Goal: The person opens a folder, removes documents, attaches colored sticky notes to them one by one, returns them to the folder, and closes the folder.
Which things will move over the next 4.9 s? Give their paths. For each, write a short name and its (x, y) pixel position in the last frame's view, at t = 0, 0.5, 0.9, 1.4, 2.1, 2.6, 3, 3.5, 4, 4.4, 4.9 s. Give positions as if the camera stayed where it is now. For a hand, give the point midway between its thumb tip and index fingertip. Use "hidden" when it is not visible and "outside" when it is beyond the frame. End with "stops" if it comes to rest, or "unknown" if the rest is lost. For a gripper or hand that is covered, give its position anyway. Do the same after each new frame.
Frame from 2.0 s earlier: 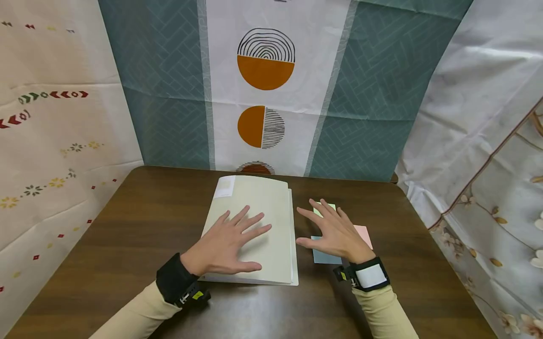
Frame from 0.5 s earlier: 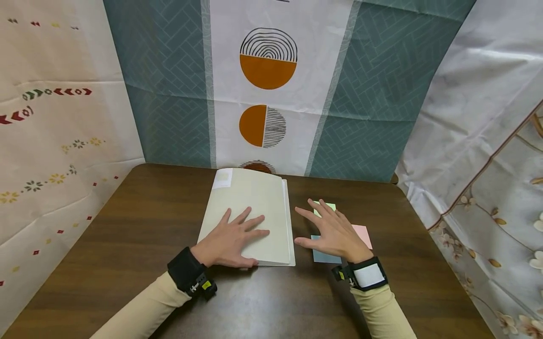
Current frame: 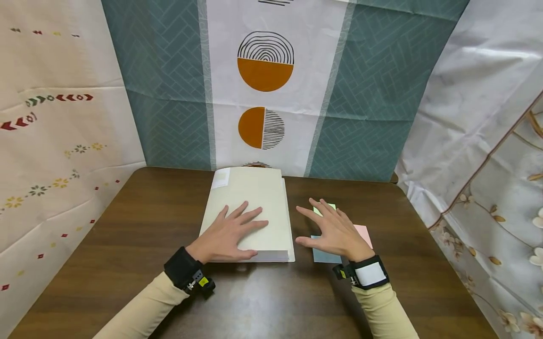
cream folder with metal clip: (249, 213) (249, 208) (246, 204) (241, 201) (232, 199) (221, 201) (214, 204) (210, 206) (209, 205) stops
left hand: (259, 237) (251, 226) (245, 220) (237, 214) (222, 205) (210, 199) (200, 198) (199, 200) (190, 199) (171, 192) (145, 195)
right hand: (295, 223) (293, 226) (289, 229) (283, 236) (273, 247) stops

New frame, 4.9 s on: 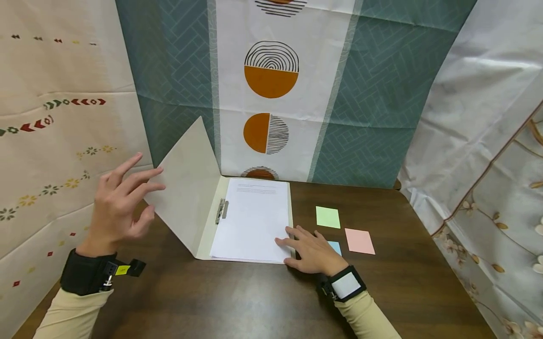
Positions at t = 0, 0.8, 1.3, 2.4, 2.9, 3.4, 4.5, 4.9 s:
left hand: (154, 195) (129, 197) (133, 199) (143, 212) (147, 220) (153, 219) (208, 232) (215, 237)

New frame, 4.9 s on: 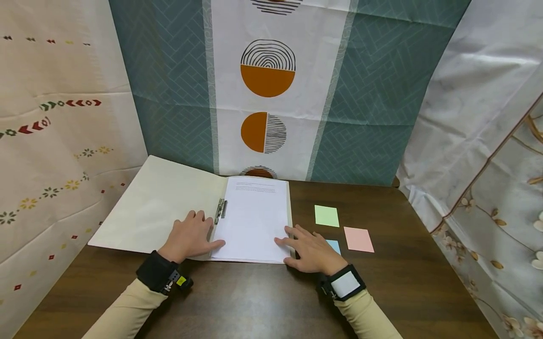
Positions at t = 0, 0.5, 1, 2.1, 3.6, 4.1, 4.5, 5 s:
right hand: (279, 251) (276, 251) (259, 232) (220, 213) (217, 222) stops

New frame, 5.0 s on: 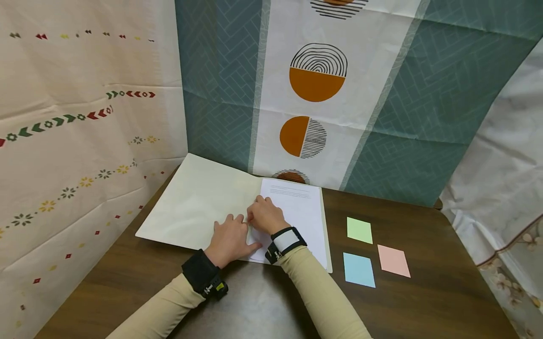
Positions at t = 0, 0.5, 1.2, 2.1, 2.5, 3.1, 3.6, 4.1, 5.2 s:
right hand: (248, 223) (249, 224) (251, 224) (250, 222) (254, 209) (253, 199) (259, 194) (259, 195) (251, 198)

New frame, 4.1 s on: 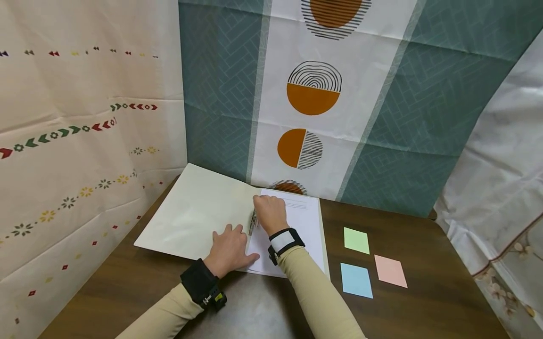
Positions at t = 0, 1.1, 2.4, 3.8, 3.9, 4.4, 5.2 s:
right hand: (257, 204) (249, 206) (254, 213) (311, 211) (311, 213) (308, 213) (311, 221)

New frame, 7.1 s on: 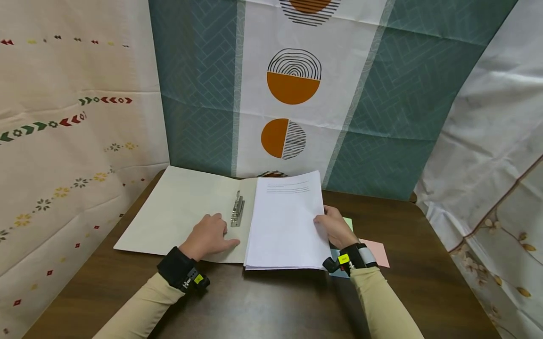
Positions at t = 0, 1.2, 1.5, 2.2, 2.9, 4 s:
stack of white documents: (288, 219) (291, 260) (293, 268) (295, 271) stops
right hand: (312, 213) (317, 251) (318, 258) (321, 256) (334, 256) (337, 264)

